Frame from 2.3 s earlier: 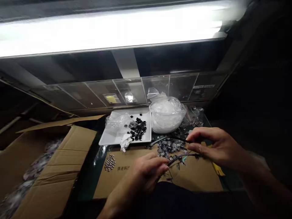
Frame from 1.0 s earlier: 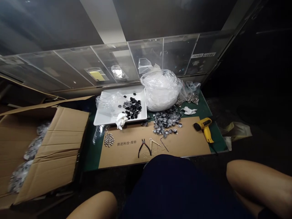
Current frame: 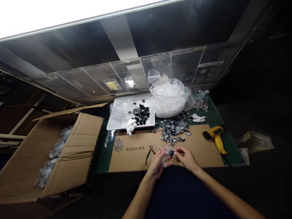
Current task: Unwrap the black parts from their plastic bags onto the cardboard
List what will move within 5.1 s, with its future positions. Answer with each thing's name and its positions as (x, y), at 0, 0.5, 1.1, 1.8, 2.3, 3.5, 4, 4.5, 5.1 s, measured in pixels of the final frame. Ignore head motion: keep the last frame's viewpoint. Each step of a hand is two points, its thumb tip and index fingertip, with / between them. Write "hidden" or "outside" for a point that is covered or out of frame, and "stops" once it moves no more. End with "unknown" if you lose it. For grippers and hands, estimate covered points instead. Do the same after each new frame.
small clear plastic bag: (167, 156) (165, 159) (161, 158) (170, 153) (172, 157) (178, 153) (194, 157) (191, 150) (181, 148)
left hand: (165, 151)/(166, 148) (167, 153)/(167, 149) (163, 153)/(166, 149) (170, 146)/(172, 147) (173, 152)/(172, 147) (177, 154)/(176, 153) (186, 162)/(183, 165) (184, 150)/(185, 150) (174, 153)/(173, 153)
right hand: (174, 152)/(174, 152) (173, 150)/(172, 148) (167, 154)/(162, 151) (175, 149)/(172, 147) (185, 142)/(185, 136) (182, 143)/(182, 144) (195, 149)/(197, 151) (191, 144)/(191, 145) (183, 143)/(183, 144)

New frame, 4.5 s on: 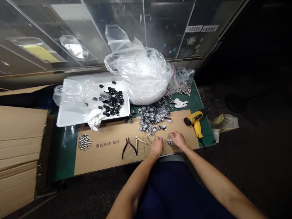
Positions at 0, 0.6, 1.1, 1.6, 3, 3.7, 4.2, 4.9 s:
large clear plastic bag: hidden hidden hidden hidden (110, 135) (106, 150) (104, 159) (100, 159)
small clear plastic bag: (170, 140) (160, 141) (148, 142) hidden hidden hidden hidden hidden
left hand: (163, 141)/(164, 141) (152, 147)/(151, 147) (148, 142)/(147, 142) (133, 128)/(137, 122) (82, 168)/(92, 163) unknown
right hand: (171, 134)/(170, 134) (162, 135)/(162, 136) (150, 131)/(149, 131) (123, 54)/(126, 57) (133, 122)/(136, 129) unknown

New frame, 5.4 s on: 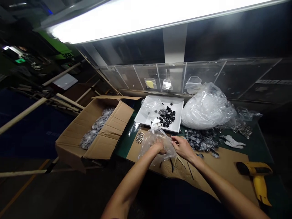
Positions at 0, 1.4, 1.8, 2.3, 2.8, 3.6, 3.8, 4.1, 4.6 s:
large clear plastic bag: (156, 145) (166, 135) stops
bunch of clear plastic wrappers: hidden (203, 165) (199, 166) (197, 165) (203, 166) (203, 171) (201, 170) (199, 167) (199, 163)
left hand: (167, 152)/(163, 140) (203, 164)/(201, 158) (195, 158)/(202, 161) (194, 156)/(200, 160) (200, 164)/(202, 163) (201, 168)/(200, 165) (198, 163)/(198, 163) (196, 157)/(201, 163) (198, 157)/(201, 161)
right hand: (173, 142)/(170, 137) (208, 166)/(205, 161) (205, 166)/(201, 165) (205, 167)/(202, 165) (212, 163)/(211, 163) (208, 169)/(207, 172) (209, 170)/(206, 171) (205, 171)/(204, 171) (208, 169)/(202, 163)

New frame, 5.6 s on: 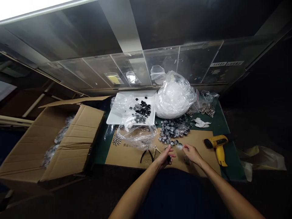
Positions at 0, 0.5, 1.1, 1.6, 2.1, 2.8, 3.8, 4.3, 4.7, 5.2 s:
bunch of clear plastic wrappers: (170, 156) (169, 156) (170, 157) (167, 160) (164, 162) (176, 153) (171, 155) (171, 159) (169, 158) (164, 160)
bunch of clear plastic wrappers: hidden hidden hidden hidden (183, 157) (184, 156) (185, 163) (186, 167) (184, 163) (181, 158)
small black square part: (168, 159) (164, 161) hidden hidden hidden hidden (177, 168) stops
left hand: (170, 145)/(173, 151) (166, 150)/(167, 154) (169, 151)/(169, 153) (168, 146)/(169, 149) (165, 151)/(165, 154) (173, 146)/(174, 148) (173, 149)/(172, 150) (173, 150)/(171, 152) (168, 151)/(167, 152) (164, 148)/(165, 153)
right hand: (183, 147)/(183, 150) (177, 154)/(179, 153) (185, 158)/(186, 162) (183, 149)/(183, 150) (179, 144)/(178, 145) (180, 143)/(180, 143) (181, 148)/(181, 150) (183, 151)/(182, 152) (176, 146)/(176, 144) (175, 145)/(175, 148)

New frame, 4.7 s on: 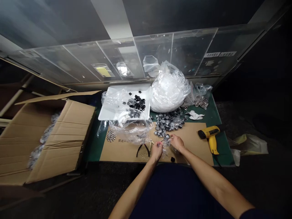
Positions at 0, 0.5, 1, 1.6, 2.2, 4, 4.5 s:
right hand: (171, 139)/(171, 137) (170, 138)/(170, 141) (171, 144)/(173, 149) (174, 139)/(172, 141) (178, 140)/(176, 143) (172, 142)/(170, 143) (178, 138)/(179, 137)

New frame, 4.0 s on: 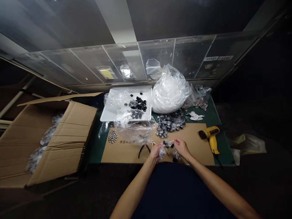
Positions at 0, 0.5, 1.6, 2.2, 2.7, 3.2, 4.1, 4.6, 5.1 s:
bunch of clear plastic wrappers: hidden (169, 148) (166, 155) (164, 156) (164, 155) (171, 149) (167, 155) (170, 154) (167, 148)
bunch of clear plastic wrappers: (177, 155) (183, 149) (178, 156) (178, 155) (180, 152) (183, 142) (180, 154) (178, 156) (181, 147)
right hand: (174, 141)/(173, 142) (180, 137)/(180, 136) (172, 144)/(173, 146) (172, 142)/(172, 143) (178, 140)/(178, 141) (180, 131)/(180, 131) (174, 142)/(174, 144) (173, 142)/(173, 144) (178, 133)/(178, 135)

